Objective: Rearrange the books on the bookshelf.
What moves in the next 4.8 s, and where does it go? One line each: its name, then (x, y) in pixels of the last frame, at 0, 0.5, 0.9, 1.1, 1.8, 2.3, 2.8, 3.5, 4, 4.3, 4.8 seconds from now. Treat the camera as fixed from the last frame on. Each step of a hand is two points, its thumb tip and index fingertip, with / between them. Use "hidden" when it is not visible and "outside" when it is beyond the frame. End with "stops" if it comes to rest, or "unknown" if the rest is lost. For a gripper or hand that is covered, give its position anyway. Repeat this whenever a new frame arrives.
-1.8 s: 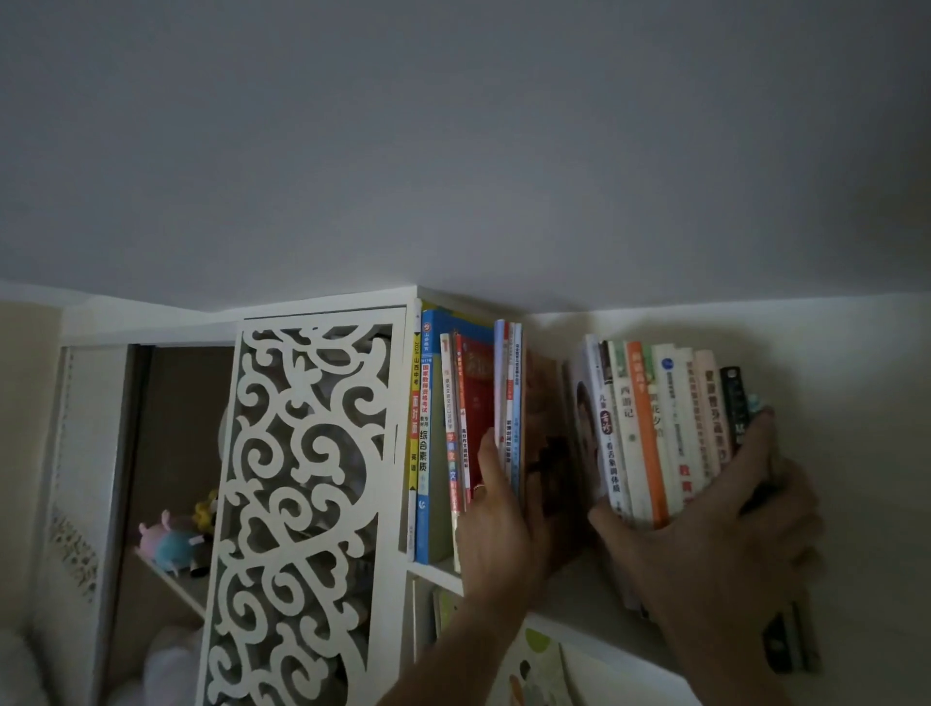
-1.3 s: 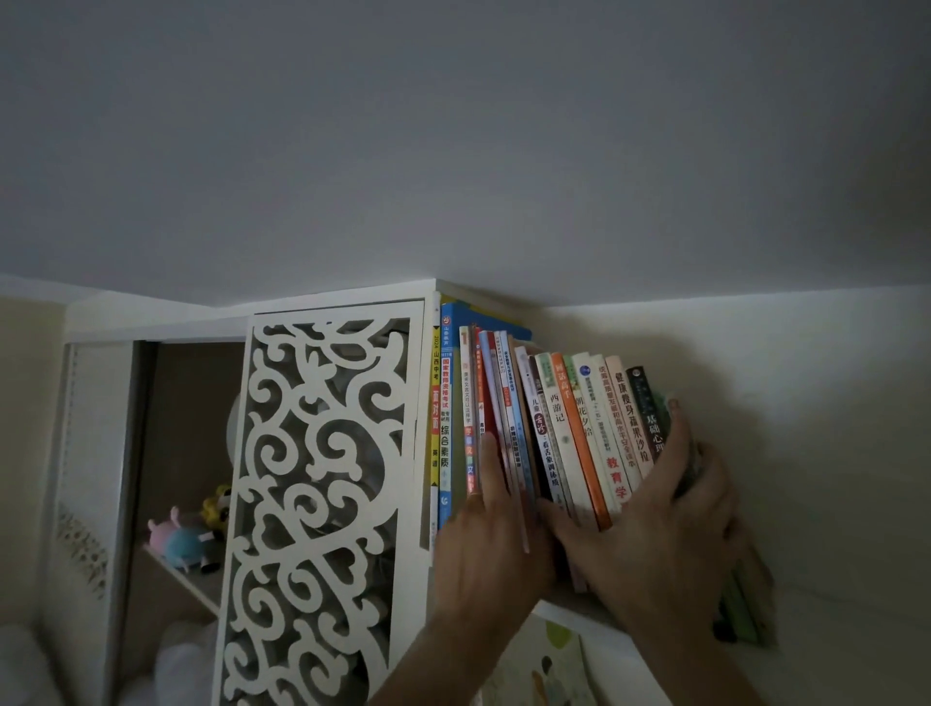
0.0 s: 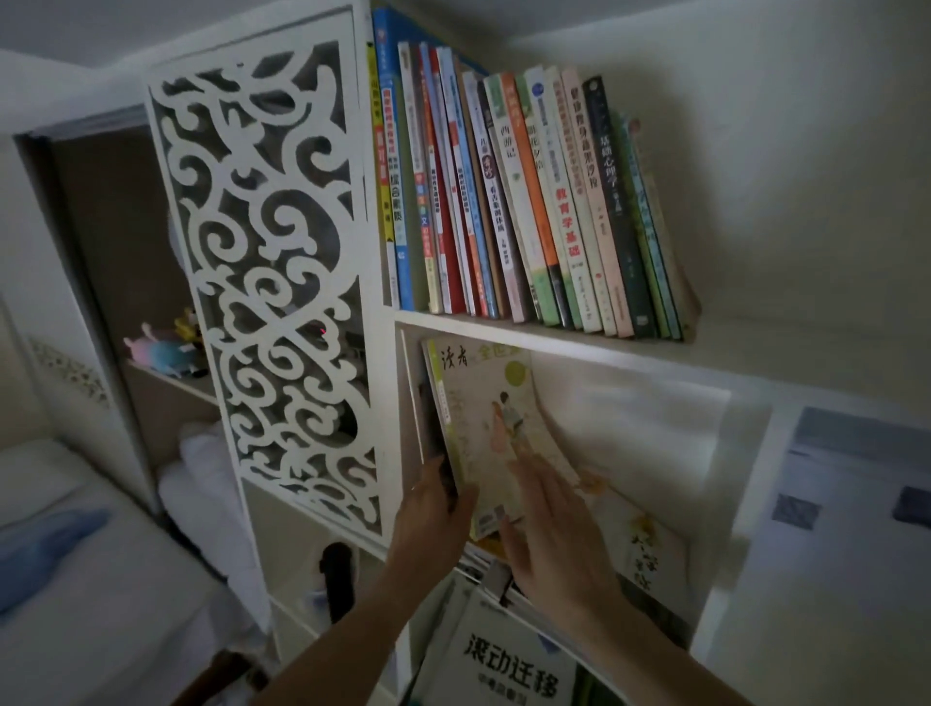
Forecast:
row of upright books: (570, 204) (570, 204) (570, 204) (570, 204) (570, 204) (570, 204) (570, 204) (570, 204) (554, 190) (559, 185) (647, 166)
green-spined magazines with couple cover: (492, 429) (490, 428) (516, 534) (536, 618) outside outside (896, 120) (616, 172) (349, 260) (347, 232) (461, 163)
left hand: (471, 479)/(455, 456) (481, 458)/(466, 443) (460, 559)/(450, 525) (457, 623)/(457, 605) (871, 185)/(834, 157) (905, 217)/(838, 189) outside/(913, 113) (691, 292)/(590, 179) (326, 331)/(244, 269) (315, 297)/(268, 228) (435, 207)/(375, 142)
right hand: (496, 518)/(509, 455) (531, 487)/(526, 455) (566, 507)/(562, 485) (595, 600)/(592, 557) outside outside (855, 221)/(838, 240) (622, 221)/(615, 173) (480, 254)/(625, 115) (485, 252)/(627, 113) (564, 197)/(748, 74)

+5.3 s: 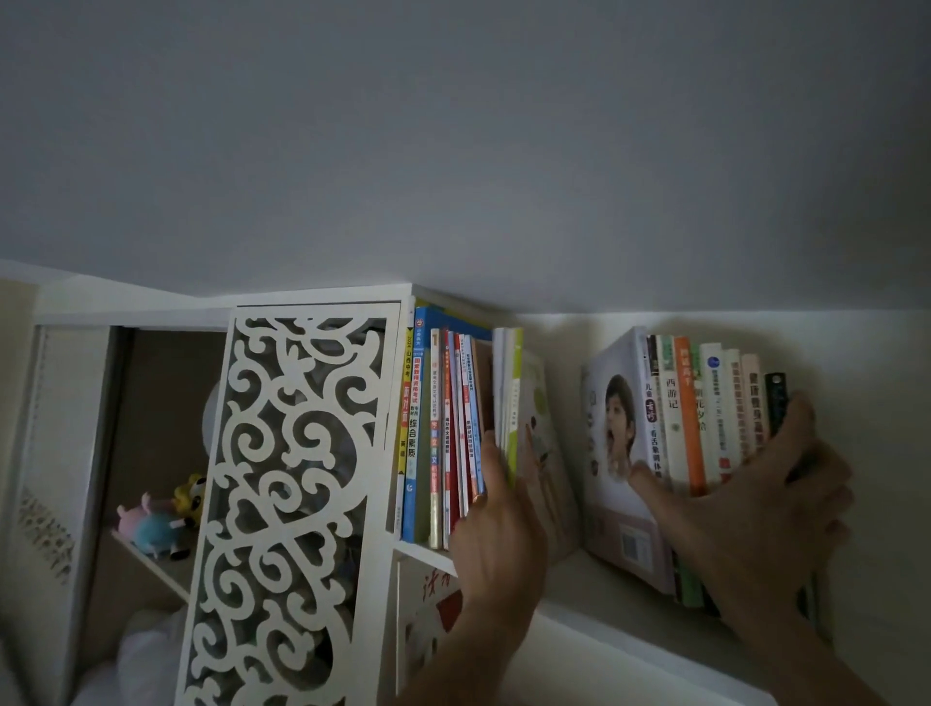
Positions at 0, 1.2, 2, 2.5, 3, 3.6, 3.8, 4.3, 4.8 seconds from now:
row of upright books: (710, 444) (564, 458) (575, 484) stops
green-spined magazines with couple cover: (524, 444) (493, 442) (493, 457) stops
magazine with white horse cover: (431, 619) (431, 619) (431, 619) (431, 619) (453, 688) outside outside outside outside
left hand: (529, 478)/(487, 433) (505, 553)/(488, 479) outside outside outside outside outside outside outside
right hand: (631, 474)/(788, 398) (511, 545)/(612, 429) outside outside outside outside outside outside outside

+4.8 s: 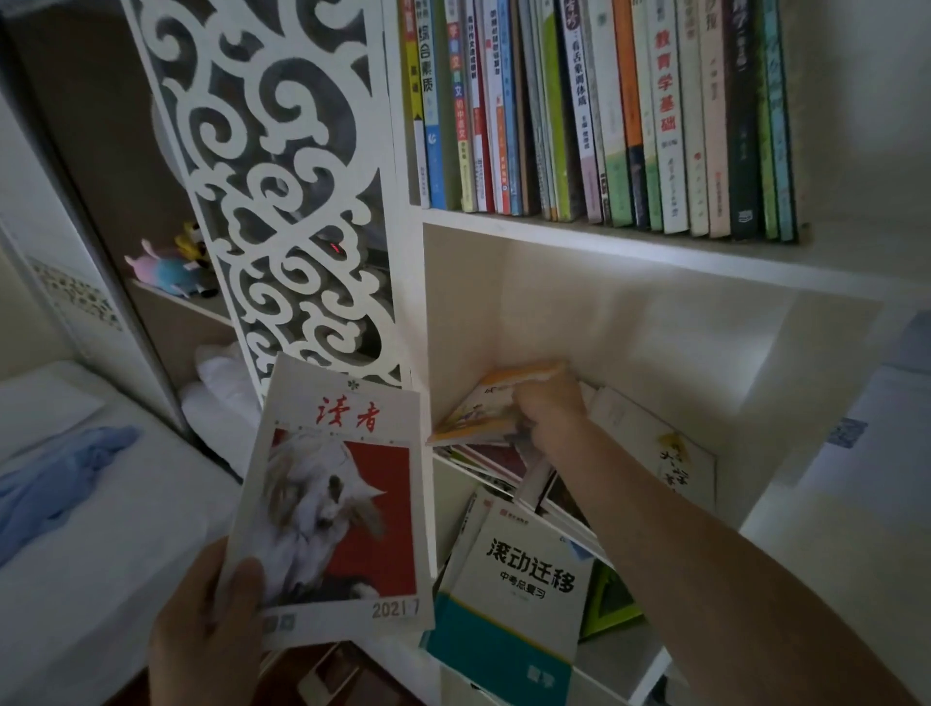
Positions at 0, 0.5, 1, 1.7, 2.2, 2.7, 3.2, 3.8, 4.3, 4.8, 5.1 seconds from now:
magazine with white horse cover: (335, 509) (370, 503) (544, 448) (629, 440) (713, 433) (713, 433) (713, 433) (713, 433) (713, 433) (713, 433) (653, 473)
orange idiom story book: (492, 408) (547, 392) (674, 462) outside outside outside (873, 42) (921, 196) stops
pink idiom books: hidden hidden (674, 534) (782, 519) outside outside (813, 25) (841, 180) stops
stack of white magazines: (567, 524) (567, 524) (567, 524) (567, 524) (567, 524) (567, 524) (567, 524) (567, 524) (567, 524) (580, 440) (600, 425)
left hand: (259, 569)/(268, 539) (287, 552)/(293, 533) (528, 484)/(541, 490) (854, 372)/(827, 340) outside/(911, 42) (905, 103)/(848, 64) (793, 146)/(791, 50) (740, 301)/(739, 237) (699, 303)/(735, 246) (566, 460)/(529, 453) (565, 436)/(572, 470)
right hand: (512, 393)/(527, 393) (579, 400)/(581, 401) (720, 456)/(695, 464) outside outside (855, 257)/(844, 152) (818, 226)/(810, 136) (854, 263)/(898, 220) (838, 331)/(881, 274) (712, 464)/(702, 436) (609, 528)/(625, 506)

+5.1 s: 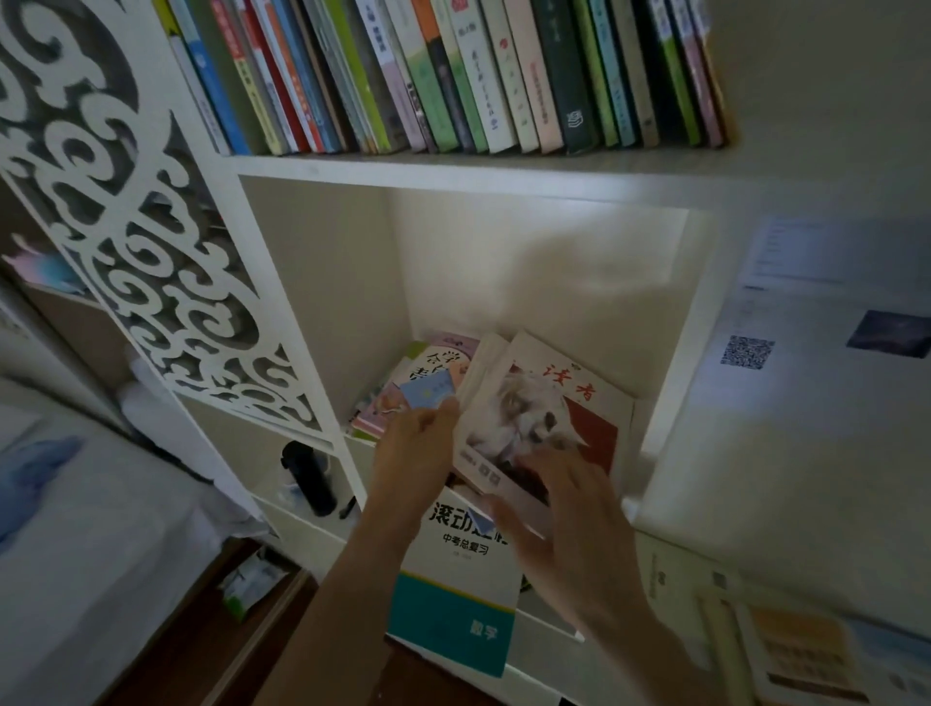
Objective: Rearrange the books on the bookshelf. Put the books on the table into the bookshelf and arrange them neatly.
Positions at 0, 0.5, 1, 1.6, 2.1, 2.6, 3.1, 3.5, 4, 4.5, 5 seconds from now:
magazine with white horse cover: (538, 429) (552, 425) (571, 393) (566, 411) hidden hidden hidden hidden (535, 433) (469, 487) (508, 659)
stack of white magazines: (477, 386) (468, 425) (471, 416) (483, 438) (503, 440) (493, 439) (487, 435) (491, 421) (471, 392) (386, 423) (388, 545)
white book with yellow lamp cover: hidden (492, 451) (492, 451) (496, 415) (545, 432) (530, 404) hidden hidden hidden hidden hidden
left hand: (451, 401)/(462, 436) (453, 458)/(469, 440) (454, 432)/(469, 426) (448, 430)/(467, 426) (474, 459)/(464, 447) (479, 455)/(502, 430) (425, 464)/(445, 433) (452, 481)/(474, 440) (497, 408)/(477, 435) (406, 512)/(409, 473) (465, 659)/(439, 553)
right hand: (488, 497)/(517, 467) (554, 487)/(546, 458) (559, 480)/(562, 422) (533, 475)/(535, 473) (581, 476)/(612, 424) (537, 480)/(558, 417) (523, 484)/(530, 451) (494, 481)/(529, 429) (469, 522)/(500, 464) (565, 482)/(592, 460) (588, 628)/(575, 578)

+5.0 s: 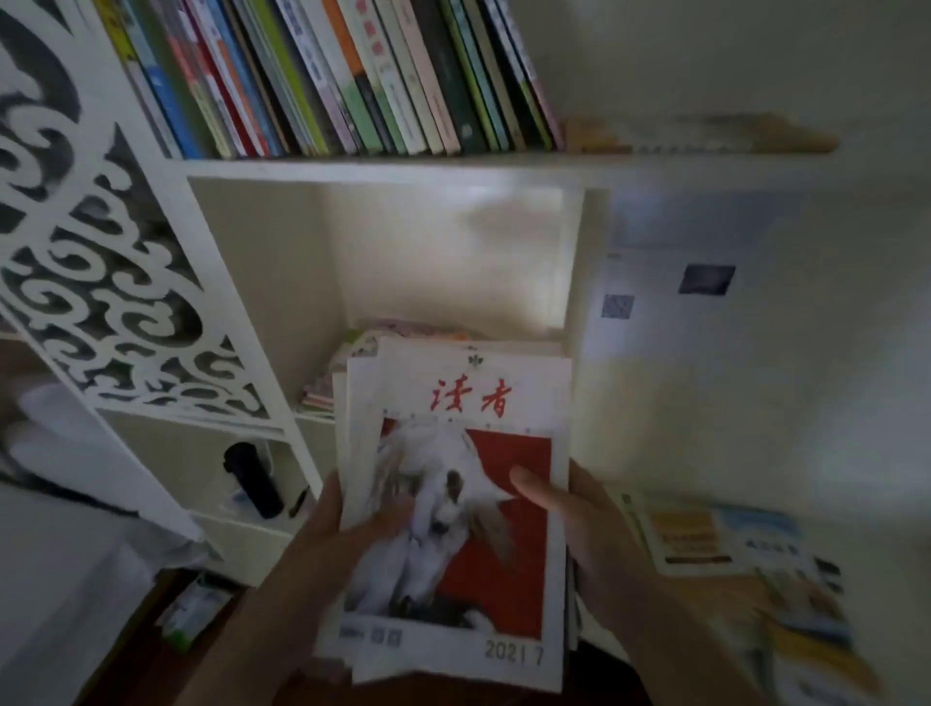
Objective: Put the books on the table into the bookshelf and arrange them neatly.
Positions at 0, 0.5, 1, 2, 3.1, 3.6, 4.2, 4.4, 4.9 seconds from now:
magazine with white horse cover: (458, 517) (803, 565) outside outside outside outside outside outside outside
stack of white magazines: (356, 459) (793, 526) outside (924, 684) (924, 658) outside outside outside outside
left hand: (427, 522)/(397, 466) (708, 576)/(687, 508) (871, 676)/(847, 633) (844, 684)/(818, 650) outside outside unknown
right hand: (511, 478)/(499, 453) (823, 593)/(821, 558) outside outside (898, 601)/(829, 602) outside/(911, 489) unknown

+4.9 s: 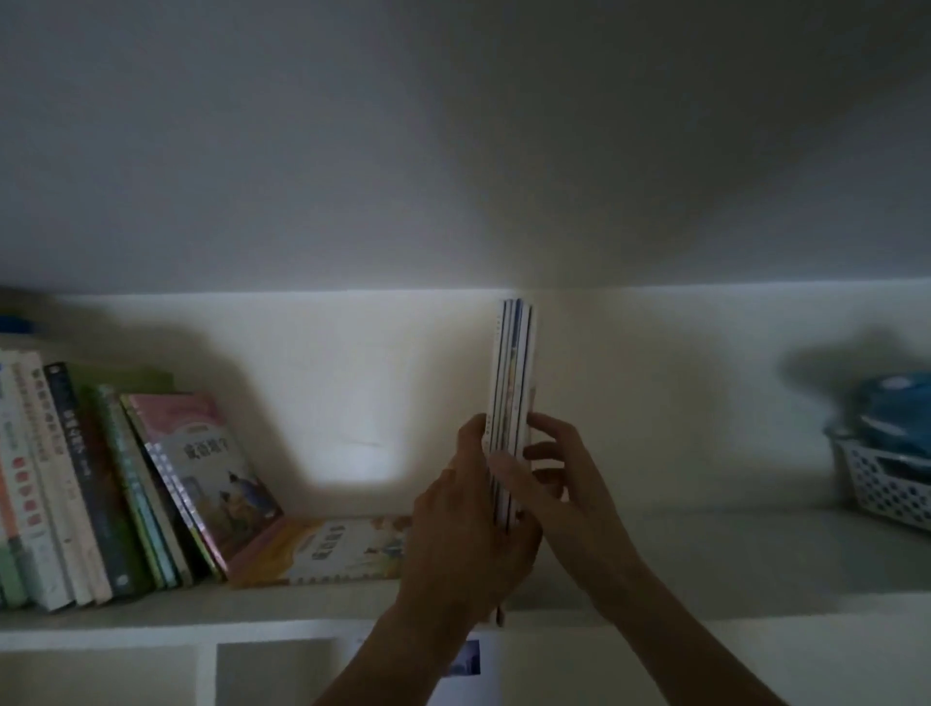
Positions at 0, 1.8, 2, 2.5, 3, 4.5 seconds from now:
magazine with white horse cover: (525, 400) hidden hidden (434, 520) hidden hidden
stack of white magazines: (509, 408) (368, 463) (386, 500) (372, 526) (343, 538) (488, 313)
white book with yellow lamp cover: hidden (362, 373) (363, 377) (555, 382) (383, 511) (506, 443)
left hand: (544, 480)/(503, 415) (506, 512)/(415, 478) (501, 537)/(405, 490) (494, 583)/(443, 527) (428, 501)/(404, 516) (476, 423)/(442, 402)
right hand: (501, 454)/(516, 419) (421, 407)/(428, 414) (436, 367)/(439, 365) (648, 354)/(648, 355) (453, 536)/(417, 546) (572, 421)/(569, 410)

